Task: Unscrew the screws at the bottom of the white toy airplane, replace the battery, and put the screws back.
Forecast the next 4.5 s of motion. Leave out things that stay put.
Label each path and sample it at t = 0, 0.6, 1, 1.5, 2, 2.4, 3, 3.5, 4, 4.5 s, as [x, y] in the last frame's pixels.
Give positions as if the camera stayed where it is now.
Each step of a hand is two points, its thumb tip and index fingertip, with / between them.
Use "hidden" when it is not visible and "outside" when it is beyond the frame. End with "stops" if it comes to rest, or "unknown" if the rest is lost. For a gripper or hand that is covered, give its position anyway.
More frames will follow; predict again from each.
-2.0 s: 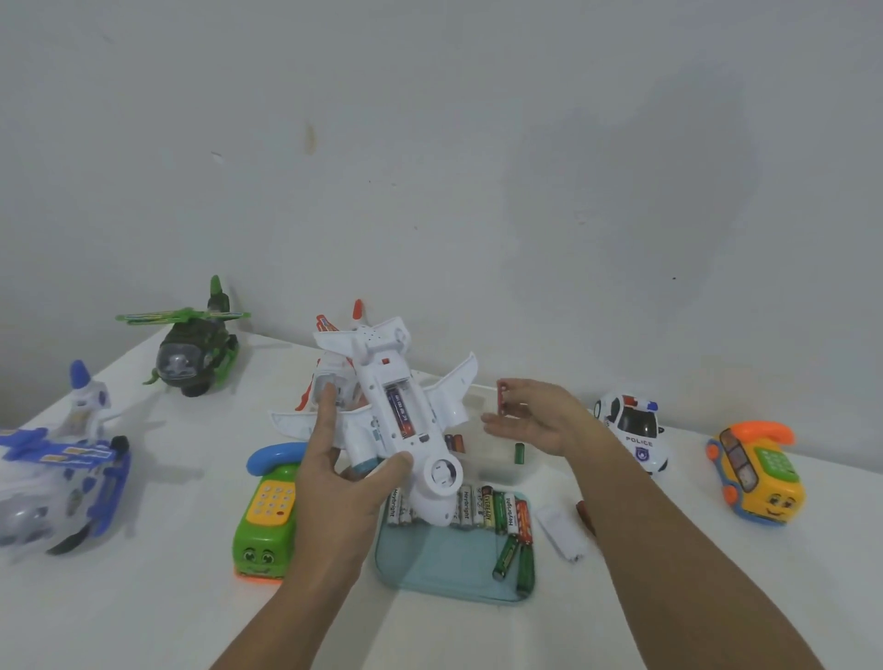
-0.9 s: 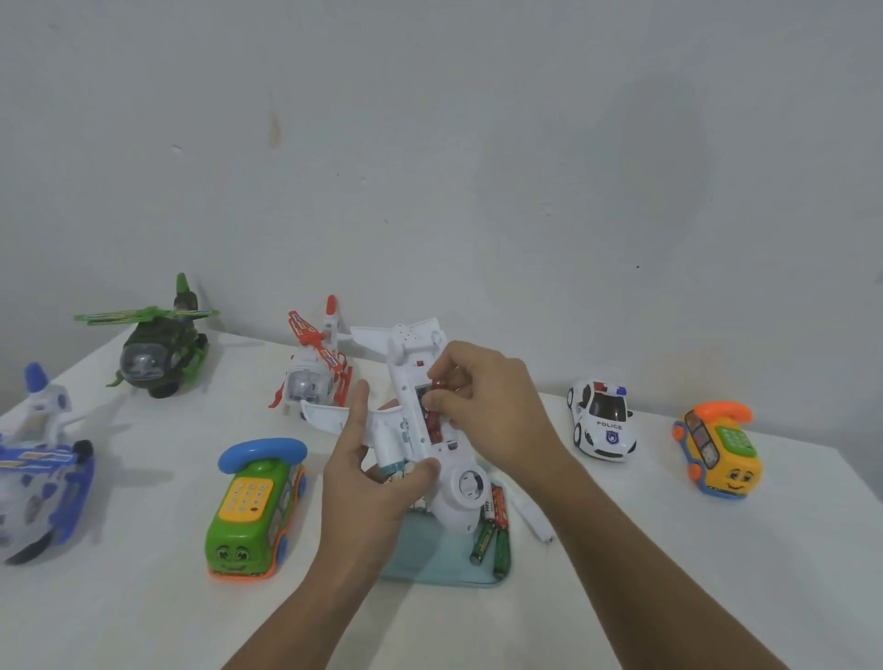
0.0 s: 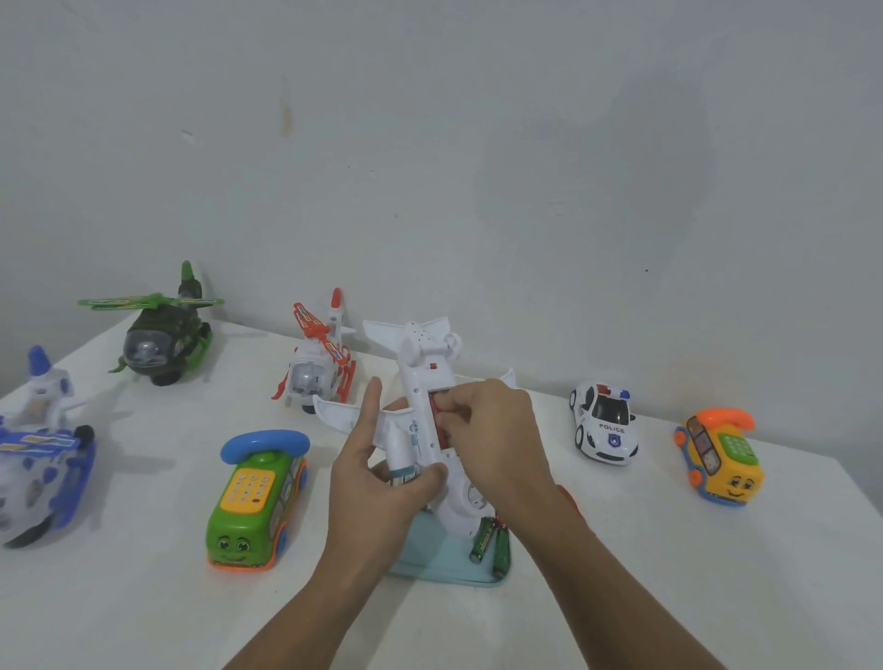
white toy airplane: [432, 423] [379, 400] [360, 388] [385, 401] [425, 411] [427, 415] [436, 416] [445, 430] [456, 449] [465, 463]
red battery: [440, 417] [374, 389] [356, 380] [381, 391] [425, 405] [427, 409] [434, 408] [442, 418] [450, 435] [457, 449]
red battery: [432, 430] [432, 430] [459, 407] [491, 380] [439, 392] [437, 406] [444, 405] [453, 416] [462, 436] [470, 450]
left hand: [439, 474]/[388, 378] [381, 435]/[310, 361] [376, 427]/[290, 354] [386, 437]/[314, 359] [429, 455]/[366, 363] [430, 457]/[370, 364] [433, 460]/[374, 366] [447, 467]/[377, 380] [452, 485]/[386, 403] [458, 502]/[393, 411]
right hand: [451, 412]/[428, 416] [478, 346]/[472, 342] [434, 432]/[437, 430] [497, 370]/[497, 357] [446, 392]/[441, 386] [430, 397]/[442, 389] [432, 402]/[459, 402] [441, 403]/[448, 399] [561, 483]/[558, 489] [541, 527]/[538, 506]

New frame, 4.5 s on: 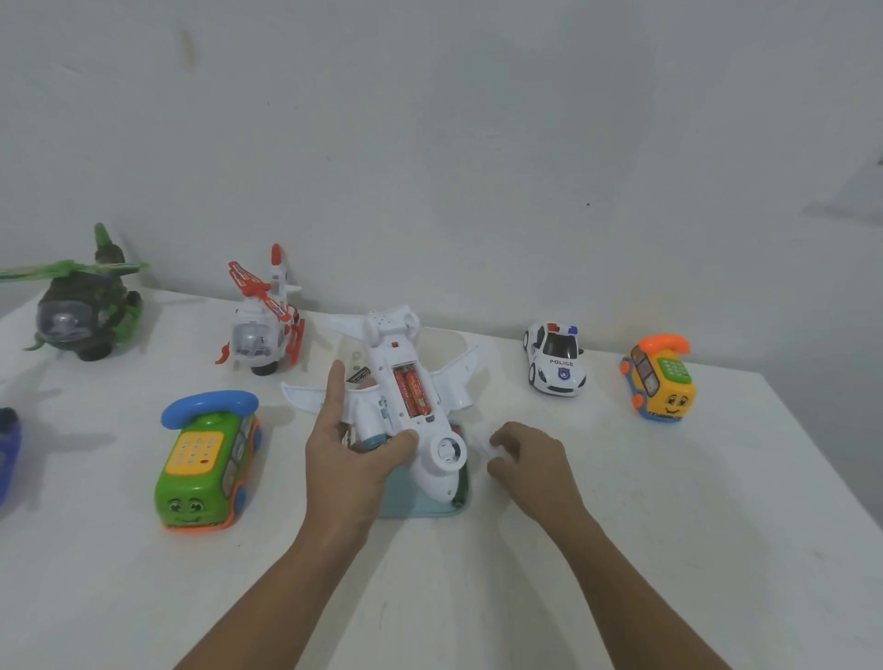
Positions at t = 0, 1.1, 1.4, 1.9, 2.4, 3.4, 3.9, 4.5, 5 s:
white toy airplane: [415, 403] [422, 393] [422, 384] [423, 384] [438, 390] [449, 387] stops
red-handled screwdriver: [526, 449] [526, 449] [526, 449] [526, 449] [534, 437] [549, 415] [536, 326] [515, 340] [501, 361]
white battery cover: [494, 448] [440, 388] [431, 381] [424, 378] [437, 384] [451, 380] stops
left hand: [412, 441]/[339, 360] [431, 437]/[364, 358] [397, 414]/[359, 351] [400, 411]/[361, 348] [428, 420]/[366, 350] [444, 426]/[374, 351] stops
right hand: [495, 457]/[493, 439] [441, 400]/[433, 362] [433, 398]/[427, 361] [431, 395]/[426, 357] [474, 389]/[441, 366] [544, 406]/[537, 368] [526, 331]/[569, 272] [508, 346]/[546, 286] [525, 342]/[520, 309]

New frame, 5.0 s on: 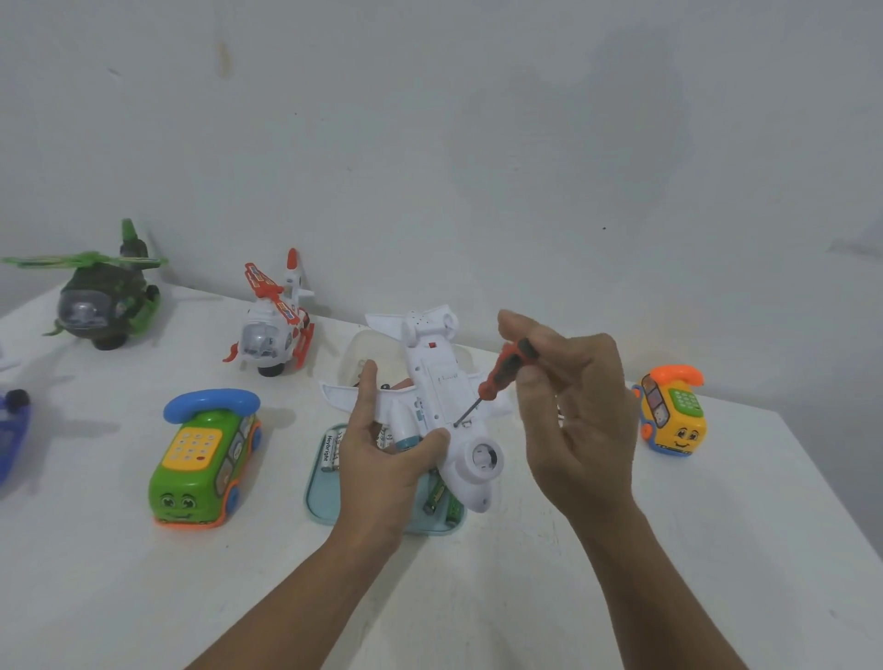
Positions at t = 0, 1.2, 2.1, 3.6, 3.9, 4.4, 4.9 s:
white toy airplane: [447, 405] [445, 392] [442, 390] [456, 391] [456, 400] [448, 411] [460, 423]
red-handled screwdriver: [497, 380] [481, 375] [469, 365] [551, 365] [553, 450] [509, 548] [496, 554]
white battery cover: [448, 398] [445, 385] [441, 384] [459, 382] [460, 393] [453, 405] [466, 417]
left hand: [443, 438]/[376, 360] [438, 423]/[371, 343] [435, 423]/[367, 340] [451, 418]/[387, 341] [452, 428]/[390, 352] [445, 444]/[381, 369] [444, 452]/[404, 360]
right hand: [525, 362]/[521, 329] [494, 332]/[511, 335] [506, 329]/[501, 316] [566, 334]/[587, 321] [547, 412]/[569, 404] [481, 502]/[489, 484] [523, 425]/[512, 400]

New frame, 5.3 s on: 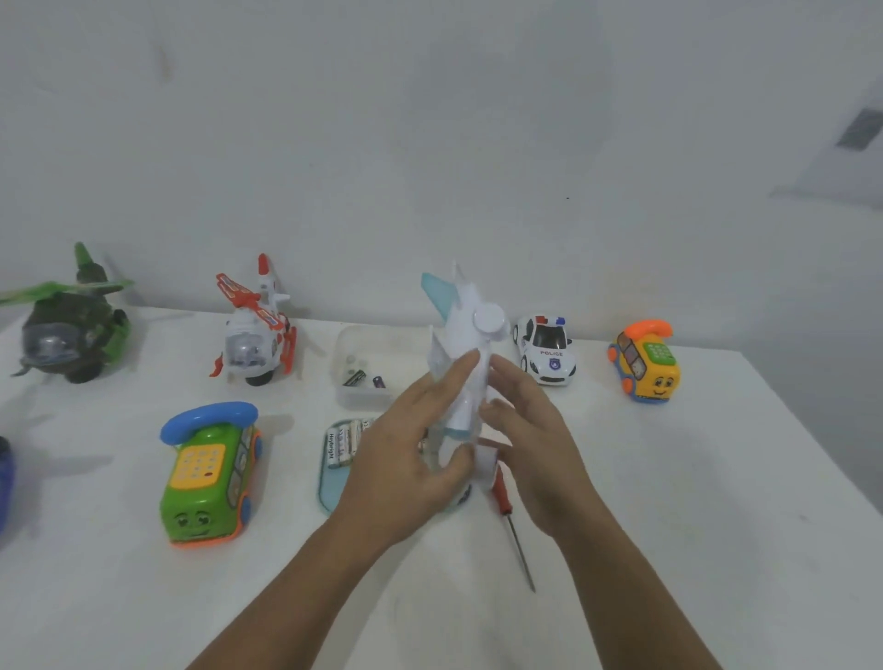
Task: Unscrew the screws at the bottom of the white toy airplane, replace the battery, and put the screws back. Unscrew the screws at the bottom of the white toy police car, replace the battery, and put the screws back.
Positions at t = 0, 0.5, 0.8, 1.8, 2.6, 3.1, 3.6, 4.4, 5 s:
white toy airplane: [465, 380] [566, 395] [624, 426] [626, 497] [621, 486] stops
white toy police car: [546, 348] [546, 348] [546, 348] [546, 348] [546, 348] [552, 348] [553, 322] [459, 372] [433, 400]
left hand: [470, 441]/[476, 344] [529, 445]/[570, 383] [550, 415]/[539, 372] [593, 493]/[575, 473] [567, 428]/[527, 412] [549, 348]/[527, 345] [544, 327]/[541, 329] [442, 355]/[443, 341] [411, 397]/[403, 357]
right hand: [478, 408]/[475, 359] [601, 419]/[555, 378] [690, 445]/[614, 402] [652, 488]/[651, 497] [658, 379]/[689, 395] [573, 348]/[568, 357] [570, 329]/[565, 317] [486, 374]/[476, 356] [454, 415]/[454, 384]

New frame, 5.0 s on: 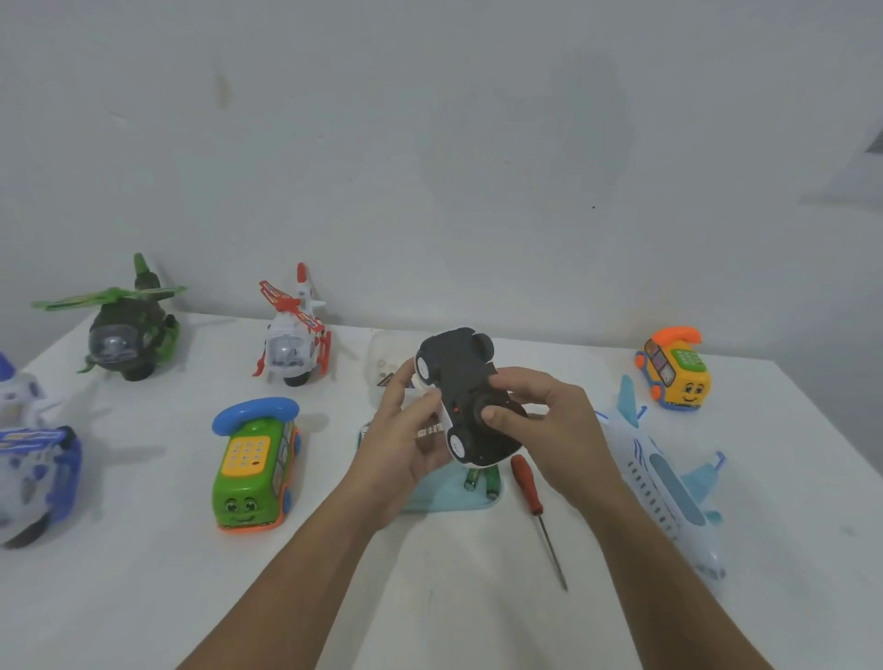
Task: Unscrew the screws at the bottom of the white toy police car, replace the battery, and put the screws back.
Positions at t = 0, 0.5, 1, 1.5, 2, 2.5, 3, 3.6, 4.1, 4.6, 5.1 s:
white toy police car: [466, 397] [455, 424] [452, 424] [455, 416] [454, 397] [453, 381] [451, 372] [459, 365] [466, 355] [479, 342] [476, 337]
red-handled screwdriver: [537, 512] [537, 512] [548, 437] [563, 333] [497, 326] [476, 317] [473, 310] [486, 302] [494, 287] [508, 273] [544, 280]
black battery cover: [459, 369] [448, 395] [443, 394] [446, 387] [444, 369] [444, 355] [441, 346] [449, 340] [453, 333] [463, 322] [458, 317]
left hand: [446, 392]/[438, 356] [440, 431]/[423, 377] [432, 431]/[428, 380] [434, 419]/[415, 352] [438, 400]/[413, 336] [441, 388]/[415, 321] [439, 379]/[415, 314] [444, 373]/[421, 309] [449, 358]/[426, 306] [459, 343]/[438, 295] [454, 341]/[434, 294]
right hand: [486, 411]/[487, 381] [503, 418]/[486, 411] [521, 482]/[509, 455] [576, 318]/[603, 269] [508, 317]/[526, 265] [491, 298]/[482, 269] [491, 289]/[479, 261] [502, 290]/[494, 253] [497, 285]/[501, 224] [506, 277]/[508, 213] [520, 299]/[576, 222]

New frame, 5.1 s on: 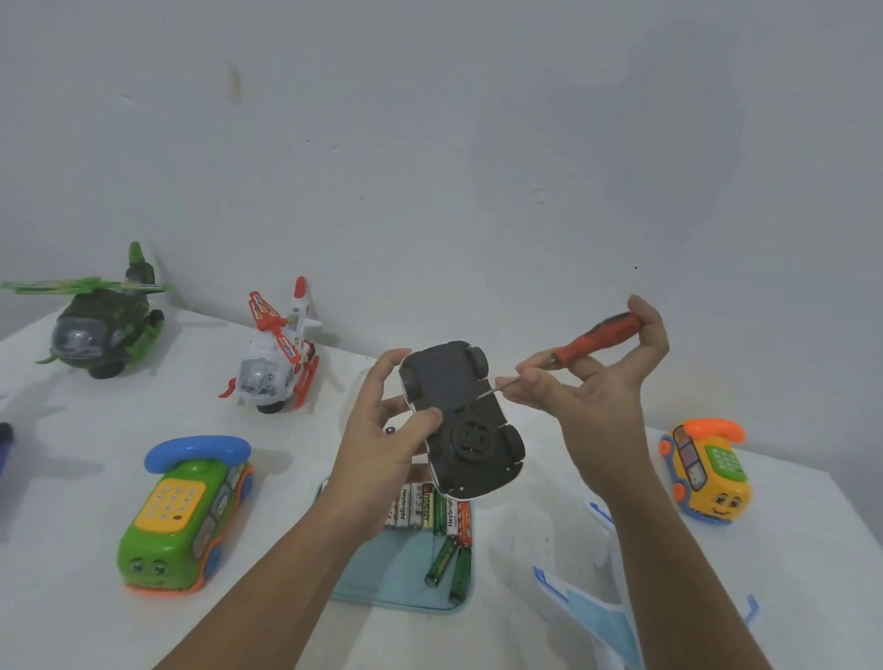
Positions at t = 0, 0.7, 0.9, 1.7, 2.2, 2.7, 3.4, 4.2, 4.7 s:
white toy police car: [461, 419] [466, 415] [468, 415] [471, 429] [471, 434] [448, 454] [430, 477] [423, 501] [385, 486]
red-handled screwdriver: [559, 359] [557, 392] [556, 395] [566, 390] [524, 375] [569, 354] [515, 441] [514, 361] [489, 425]
black battery cover: [448, 383] [452, 378] [453, 378] [452, 371] [455, 375] [503, 353] [504, 486] [494, 497] [494, 497]
orange-red battery: hidden hidden hidden hidden hidden [450, 409] [435, 430] [432, 449] [387, 432]
left hand: [440, 410]/[423, 352] [444, 408]/[424, 348] [447, 405]/[423, 347] [448, 395]/[435, 353] [443, 399]/[433, 360] [431, 432]/[414, 383] [415, 458]/[393, 395] [416, 483]/[400, 402] [369, 465]/[346, 390]
right hand: [526, 375]/[610, 296] [518, 401]/[608, 359] [518, 402]/[607, 365] [543, 381]/[618, 342] [487, 397]/[464, 358] [526, 340]/[527, 337] [516, 467]/[526, 455] [476, 376]/[496, 362] [442, 433]/[470, 420]

